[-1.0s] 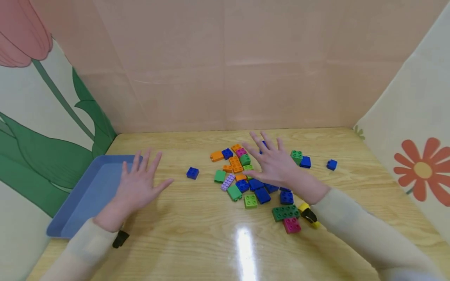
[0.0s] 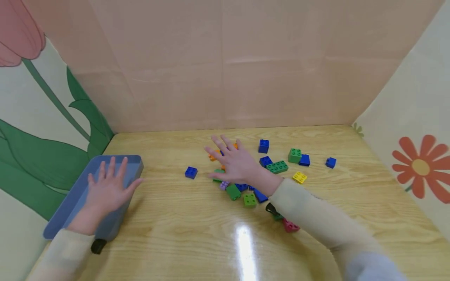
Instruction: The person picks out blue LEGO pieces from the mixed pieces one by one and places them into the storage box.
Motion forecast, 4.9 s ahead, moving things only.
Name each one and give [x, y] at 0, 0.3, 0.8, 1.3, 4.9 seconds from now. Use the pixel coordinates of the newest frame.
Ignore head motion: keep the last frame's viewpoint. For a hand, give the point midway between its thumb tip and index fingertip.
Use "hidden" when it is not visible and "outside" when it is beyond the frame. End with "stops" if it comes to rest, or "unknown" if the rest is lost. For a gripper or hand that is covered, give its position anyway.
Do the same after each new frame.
blue plastic storage tray: [94, 197] [94, 197] [94, 197] [94, 197] [143, 192]
left hand: [145, 169] [134, 169] [118, 172] [102, 180] [128, 185]
right hand: [218, 161] [206, 167] [183, 181] unknown

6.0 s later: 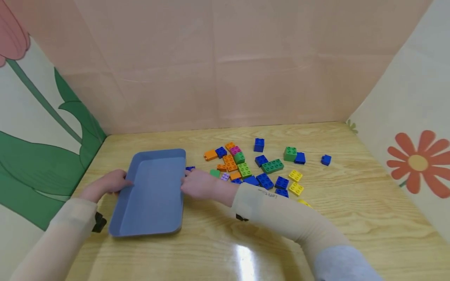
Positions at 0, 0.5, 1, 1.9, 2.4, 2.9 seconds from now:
blue plastic storage tray: [151, 191] [157, 188] [163, 187] [167, 186] stops
left hand: [142, 185] [148, 179] [154, 180] [158, 178] stops
right hand: [198, 191] [201, 189] [206, 187] [210, 187] [211, 186] [210, 179]

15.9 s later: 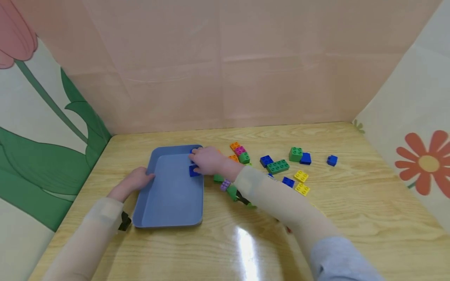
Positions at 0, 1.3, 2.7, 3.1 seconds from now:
blue square brick: [208, 169] [208, 169] [210, 164] [211, 156]
right hand: [204, 166] [220, 164] [222, 166] [223, 158]

